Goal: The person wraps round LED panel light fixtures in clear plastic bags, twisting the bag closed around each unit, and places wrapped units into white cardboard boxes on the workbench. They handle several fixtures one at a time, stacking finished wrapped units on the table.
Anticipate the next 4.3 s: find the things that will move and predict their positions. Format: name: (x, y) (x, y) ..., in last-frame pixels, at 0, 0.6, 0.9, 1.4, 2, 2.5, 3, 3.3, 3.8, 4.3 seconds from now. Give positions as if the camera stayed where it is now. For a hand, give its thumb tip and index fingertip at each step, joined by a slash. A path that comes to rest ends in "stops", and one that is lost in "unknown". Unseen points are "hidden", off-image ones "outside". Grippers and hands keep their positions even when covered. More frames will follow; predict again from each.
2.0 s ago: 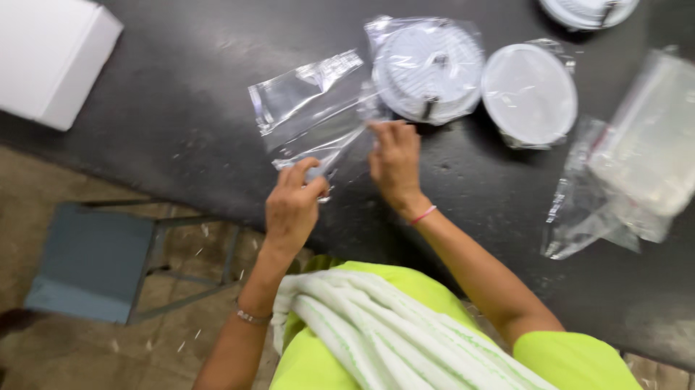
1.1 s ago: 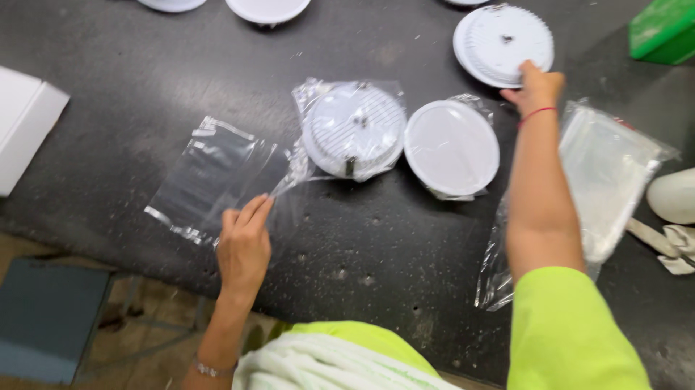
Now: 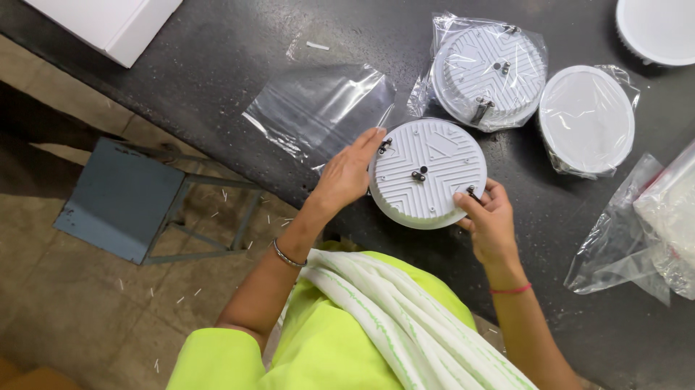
round white LED panel light: (428, 173) (386, 163) (357, 154) (307, 122) (286, 108) (389, 206) (401, 223) (400, 226) (400, 228) (388, 226)
clear plastic bag: (320, 112) (295, 111) (304, 116) (296, 118) (296, 106) (404, 176) (402, 207) (401, 209) (402, 215) (389, 218)
left hand: (360, 167)/(380, 130) (345, 178)/(369, 135) (352, 179)/(378, 139) (338, 189)/(369, 140) (307, 146)/(307, 138) (342, 123)/(349, 133) (392, 170)/(393, 163) (403, 174)/(403, 159) (421, 194)/(411, 177) (402, 183)/(411, 174)
right hand: (459, 195)/(471, 179) (418, 177)/(429, 163) (391, 164)/(399, 152) (347, 140)/(350, 128) (334, 135)/(332, 121) (455, 167)/(439, 155) (436, 199)/(430, 176) (427, 175)/(426, 164) (427, 176)/(424, 172) (423, 180)/(423, 177)

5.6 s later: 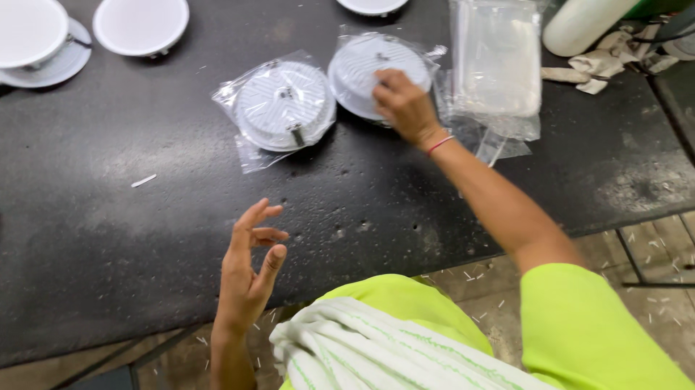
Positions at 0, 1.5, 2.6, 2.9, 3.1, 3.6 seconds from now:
clear plastic bag: (486, 130) (406, 208) (299, 230) (271, 241) (224, 247) (44, 250)
left hand: (285, 245)/(264, 202) (408, 153)/(390, 148) (182, 207)/(189, 210) (123, 232)/(142, 236) (71, 225)/(86, 255) (24, 338)/(14, 276)
right hand: (375, 104)/(378, 93) (425, 276)/(414, 279) (297, 148)/(293, 150) (262, 177)/(254, 174) (217, 175)/(226, 177) (153, 189)/(100, 181)

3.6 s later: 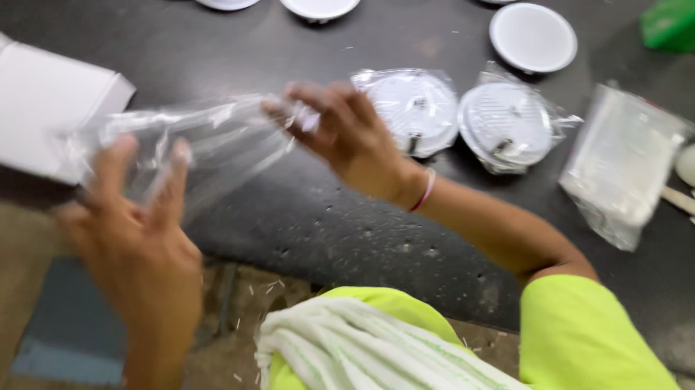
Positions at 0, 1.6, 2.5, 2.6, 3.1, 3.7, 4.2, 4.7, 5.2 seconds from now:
round white LED panel light: (532, 38) (507, 105) (343, 216) (336, 216) (317, 227) (330, 191) (314, 179) (307, 189) (307, 178)
clear plastic bag: (190, 146) (279, 181) (257, 195) (264, 203) (255, 196) (330, 194) (332, 190) (319, 192) (312, 180)
left hand: (163, 213)/(189, 161) (315, 233)/(321, 182) (324, 260)/(336, 209) (339, 266)/(350, 213) (359, 177)/(351, 176) (362, 233)/(314, 193) (335, 253)/(319, 245) (298, 247)/(296, 204) (319, 231)/(322, 226)
right hand: (305, 139)/(282, 116) (556, 102)/(541, 96) (393, 213)/(383, 200) (386, 208)/(380, 199) (370, 226)/(364, 218) (380, 230)/(371, 209) (365, 214)/(360, 190) (366, 206)/(361, 203) (361, 200)/(356, 193)

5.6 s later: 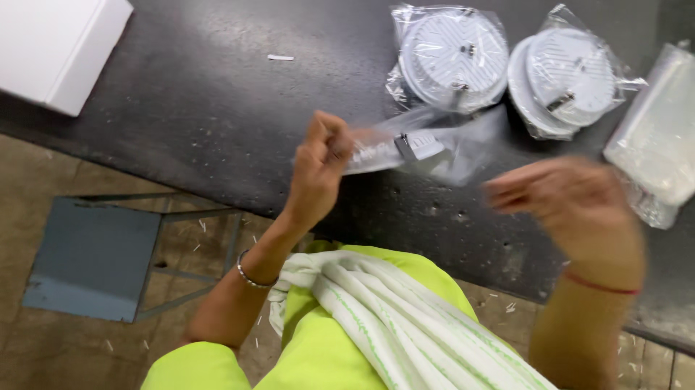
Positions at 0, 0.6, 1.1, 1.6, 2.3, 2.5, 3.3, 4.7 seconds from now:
round white LED panel light: (400, 152) (445, 222) (448, 227) (462, 231) (445, 234) (449, 234) (464, 218) (488, 159)
clear plastic bag: (418, 146) (436, 201) (435, 207) (450, 215) (432, 221) (435, 223) (451, 214) (485, 160)
left hand: (355, 142)/(348, 147) (409, 149)/(409, 158) (445, 171)/(441, 160) (490, 214)/(465, 176) (455, 195)/(459, 162) (451, 190)/(464, 186) (450, 179)/(459, 145) (591, 222)/(603, 214)
right hand: (547, 192)/(517, 183) (478, 190)/(460, 174) (465, 185)/(455, 174) (466, 173)/(463, 169) (463, 184)/(463, 181) (468, 184)/(469, 180) (494, 201)/(504, 189) (643, 161)/(649, 162)

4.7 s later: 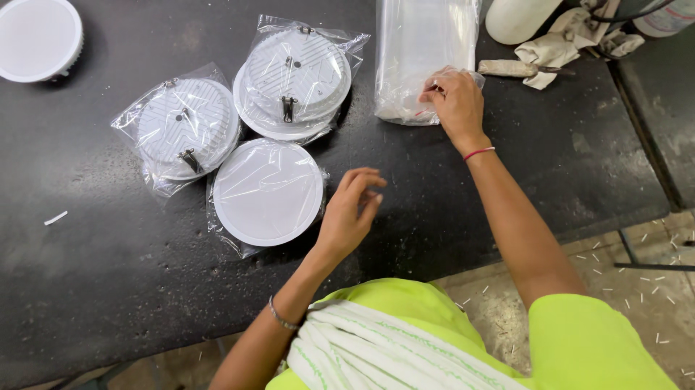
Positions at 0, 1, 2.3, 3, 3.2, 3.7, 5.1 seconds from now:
clear plastic bag: hidden hidden hidden (432, 94) (432, 107) (635, 185) (389, 244)
left hand: (377, 197)/(380, 185) (425, 140)/(424, 98) (407, 131)/(424, 86) (429, 130)/(426, 108) (430, 133)/(425, 125) (425, 129)/(412, 112) (291, 181)/(281, 177)
right hand: (422, 96)/(427, 93) (425, 74)/(425, 80) (434, 79)/(434, 77) (428, 129)/(432, 129) (440, 151)/(440, 162) outside (345, 280)/(330, 203)

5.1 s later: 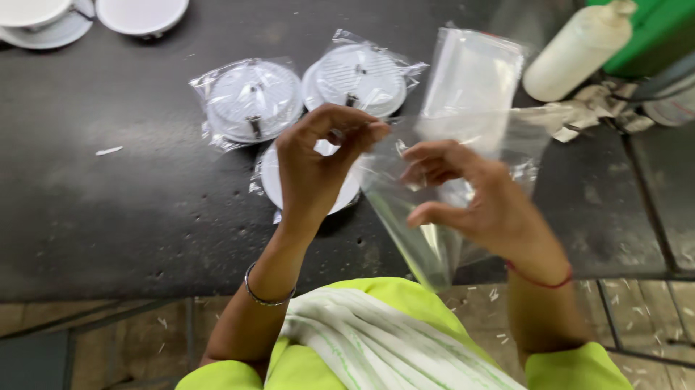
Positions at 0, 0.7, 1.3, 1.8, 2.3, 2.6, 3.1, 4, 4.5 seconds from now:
round white LED panel light: (141, 13) (141, 13) (141, 13) (141, 13) (141, 13) outside (168, 68) (231, 203) (248, 196)
clear plastic bag: (451, 195) (203, 228) (74, 225) (12, 217) outside outside (23, 193) (46, 285) (9, 304)
left hand: (379, 131)/(372, 126) (93, 206)/(96, 210) outside outside outside outside (109, 233)/(104, 196) (129, 224)/(128, 214) (46, 280)/(52, 273)
right hand: (409, 217)/(408, 154) (239, 133)/(233, 144) (56, 123)/(83, 127) (66, 173)/(37, 174) (120, 36)/(98, 18) (129, 21)/outside unknown

